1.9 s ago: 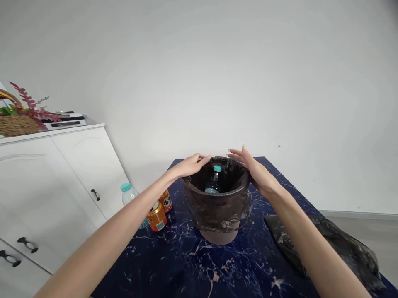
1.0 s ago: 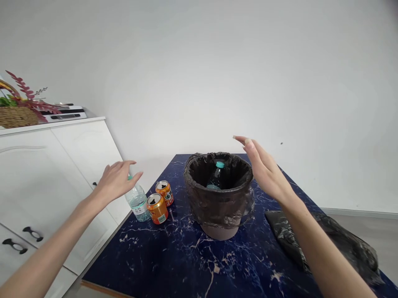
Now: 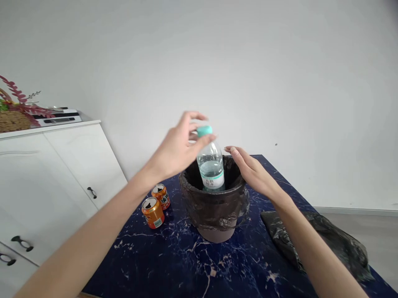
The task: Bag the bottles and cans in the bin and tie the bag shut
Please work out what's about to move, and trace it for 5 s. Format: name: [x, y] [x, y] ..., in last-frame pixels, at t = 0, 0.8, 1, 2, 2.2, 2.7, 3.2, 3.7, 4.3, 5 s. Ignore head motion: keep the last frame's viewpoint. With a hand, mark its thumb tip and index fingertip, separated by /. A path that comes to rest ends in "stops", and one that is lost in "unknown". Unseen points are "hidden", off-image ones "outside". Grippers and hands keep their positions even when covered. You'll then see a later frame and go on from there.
clear water bottle with teal cap: [210, 162] [220, 176] [220, 176] [220, 176] [220, 176] [220, 176] [220, 176] [220, 176] hidden hidden
orange soda can: [162, 196] [162, 196] [162, 196] [203, 158] [209, 175] [214, 185] stops
orange soda can: [153, 214] [153, 214] [153, 214] [153, 214] [153, 214] [153, 214] [153, 162] [206, 161] [214, 174] [214, 174]
black plastic trash bag: [215, 203] [215, 203] [215, 203] [215, 203] [215, 203] [215, 203] [215, 203] [215, 203] [215, 203] [212, 181]
left hand: [214, 137]/[206, 124] [201, 146]/[202, 146] [175, 162]/[171, 160] [202, 157]/[199, 138] [208, 176]/[214, 157] [170, 187]/[166, 178] [162, 168]/[149, 155] [206, 170]/[213, 151] [188, 153]/[184, 148] [185, 161]/[186, 158]
right hand: [233, 150]/[223, 150] [229, 155]/[221, 153] [227, 158]/[218, 157] [226, 159]/[216, 155] [227, 157]/[218, 154] [228, 156]/[219, 152] [226, 158]/[217, 153] [229, 155]/[227, 143] [239, 151]/[235, 150] [242, 154]/[244, 145]

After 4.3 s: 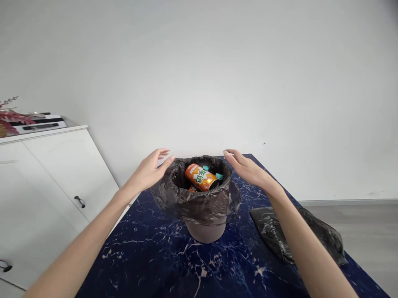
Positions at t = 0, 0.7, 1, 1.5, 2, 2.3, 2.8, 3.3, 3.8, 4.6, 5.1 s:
black plastic trash bag: [199, 196] [198, 185] [201, 171] [204, 172] [205, 169] [205, 170] [204, 171] [202, 167] [202, 165] [199, 176] [207, 175]
left hand: [175, 158]/[172, 153] [171, 166]/[173, 163] [152, 155]/[152, 148] [147, 167]/[141, 164] [142, 163]/[138, 159] [149, 181]/[149, 181] [176, 171]/[176, 154] [161, 152]/[173, 147] [156, 144]/[165, 149] [181, 147]/[186, 162] [195, 177]/[198, 187]
right hand: [224, 153]/[221, 152] [227, 156]/[229, 147] [246, 145]/[256, 136] [270, 141]/[281, 136] [276, 139]/[279, 139] [250, 163]/[250, 158] [231, 160]/[221, 138] [243, 137]/[232, 137] [253, 134]/[230, 127] [225, 146]/[218, 151] [224, 147]/[214, 158]

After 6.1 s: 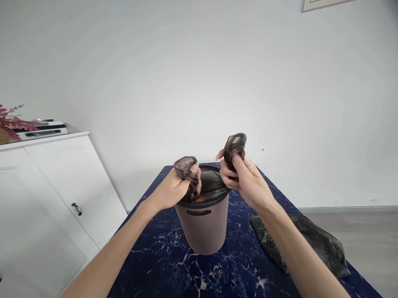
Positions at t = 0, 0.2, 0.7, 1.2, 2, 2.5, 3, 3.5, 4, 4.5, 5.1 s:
black plastic trash bag: [207, 182] [203, 184] [231, 212] [203, 195] [202, 203] [201, 201] [197, 202] [196, 202] [201, 205] [195, 198] [257, 138]
left hand: [201, 166]/[200, 185] [194, 157]/[200, 164] [221, 200]/[240, 196] [218, 217]/[191, 160] [196, 192]/[200, 198] [197, 168]/[206, 169] [198, 176]/[197, 182] [166, 178]/[165, 184] [201, 206]/[203, 191] [186, 177]/[187, 182] unknown
right hand: [227, 151]/[218, 162] [216, 166]/[211, 160] [194, 200]/[189, 192] [201, 171]/[190, 178] [213, 190]/[206, 191] [221, 184]/[215, 183] [210, 192]/[193, 173] [226, 185]/[218, 185] [223, 183]/[218, 170] [224, 180]/[216, 174] [235, 177]/[268, 116]

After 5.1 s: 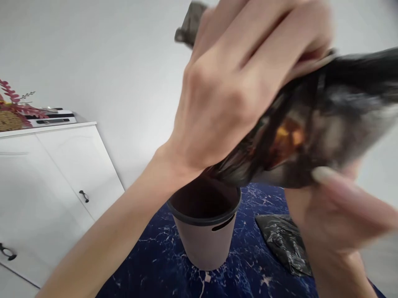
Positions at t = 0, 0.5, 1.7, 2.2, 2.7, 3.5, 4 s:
black plastic trash bag: [292, 128] [301, 139] [258, 181] [262, 183] [263, 191] stops
mauve plastic waste bin: [206, 223] [206, 223] [206, 223] [212, 212] [203, 203] [185, 184] [200, 185]

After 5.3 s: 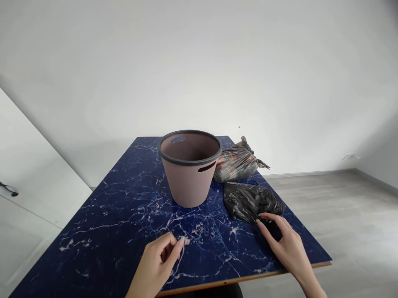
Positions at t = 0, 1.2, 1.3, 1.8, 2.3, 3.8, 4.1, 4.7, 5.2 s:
flat crumpled black trash bag: [251, 202] [253, 212] [255, 213] [256, 216] [258, 221] [175, 288] [182, 276] outside outside
left hand: [185, 241]/[172, 261] [185, 241]/[173, 261] [186, 242]/[173, 261] [189, 243]/[177, 261] [188, 245]/[178, 263] [169, 227]/[176, 235] [157, 239]/[172, 233] [157, 249]/[161, 232] [164, 255]/[163, 227]
right hand: [260, 223]/[261, 216] [279, 217]/[283, 213] [283, 217]/[287, 214] [289, 218]/[292, 215] [289, 218]/[293, 214] [192, 276]/[192, 264] [177, 293]/[189, 266] [209, 279]/outside outside

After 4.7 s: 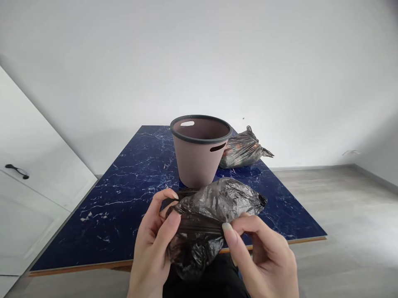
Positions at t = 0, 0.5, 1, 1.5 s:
flat crumpled black trash bag: [211, 220] [212, 218] [220, 220] [192, 225]
left hand: [177, 205]/[177, 197] [185, 209]/[178, 194] [204, 224]/[204, 214] [155, 210]/[150, 205]
right hand: [226, 224]/[229, 250] [204, 243]/[218, 257] [236, 238]/[237, 260] [228, 258]/[236, 271]

